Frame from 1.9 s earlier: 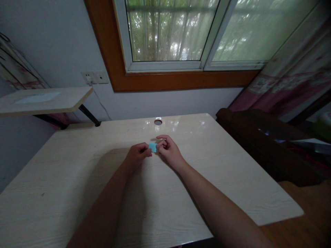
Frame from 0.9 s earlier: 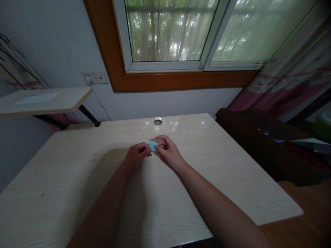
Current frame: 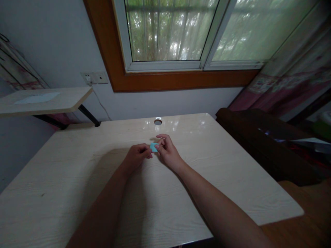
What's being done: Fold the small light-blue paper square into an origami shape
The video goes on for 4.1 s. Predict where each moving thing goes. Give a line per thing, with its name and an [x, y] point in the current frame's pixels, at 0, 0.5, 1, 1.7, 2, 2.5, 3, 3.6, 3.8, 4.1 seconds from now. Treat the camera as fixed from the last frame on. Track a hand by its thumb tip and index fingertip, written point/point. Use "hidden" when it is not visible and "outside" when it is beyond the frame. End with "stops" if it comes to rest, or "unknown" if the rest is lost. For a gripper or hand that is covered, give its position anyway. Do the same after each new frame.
left hand: [152, 151]/[151, 156] [152, 151]/[151, 156] [152, 150]/[150, 156] [147, 146]/[148, 150] [150, 147]/[149, 151] [150, 147]/[149, 151] [149, 148]/[149, 153] [151, 149]/[150, 154] [151, 149]/[150, 153] [150, 147]/[149, 152]

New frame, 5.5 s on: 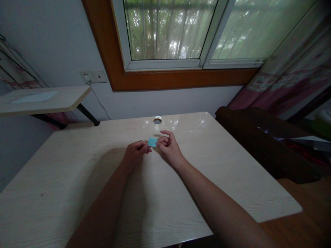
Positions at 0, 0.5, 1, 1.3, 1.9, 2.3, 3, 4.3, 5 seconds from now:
left hand: [148, 146]/[150, 149] [150, 148]/[151, 152] [151, 149]/[152, 154] [153, 151]/[153, 155] [149, 144]/[151, 142] [150, 145]/[153, 141] [152, 149]/[152, 143] [150, 146]/[149, 146] [149, 145]/[148, 142]
right hand: [157, 144]/[161, 133] [158, 143]/[162, 132] [157, 143]/[162, 133] [157, 143]/[161, 132] [159, 142]/[160, 134] [158, 142]/[160, 135] [156, 145]/[158, 136] [154, 147]/[154, 145] [153, 150]/[150, 149]

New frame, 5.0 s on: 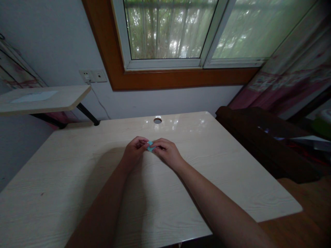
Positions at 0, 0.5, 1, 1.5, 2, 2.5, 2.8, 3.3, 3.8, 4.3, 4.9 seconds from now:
right hand: [153, 149]/[150, 148] [152, 149]/[150, 149] [152, 148]/[151, 149] [153, 149]/[151, 149] [152, 149]/[152, 148] [153, 149]/[154, 144] stops

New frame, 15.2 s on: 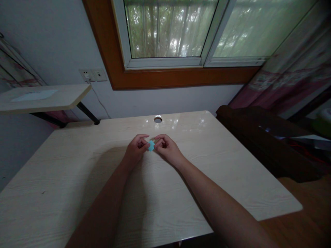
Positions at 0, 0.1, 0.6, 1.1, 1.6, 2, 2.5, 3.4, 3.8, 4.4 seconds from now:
left hand: [151, 144]/[149, 137] [151, 145]/[149, 137] [152, 147]/[151, 137] [150, 146]/[148, 136] [149, 145]/[148, 136] [151, 146]/[150, 137] [151, 146]/[150, 138] [151, 146]/[151, 140] [153, 146]/[153, 145] [150, 144]/[149, 145]

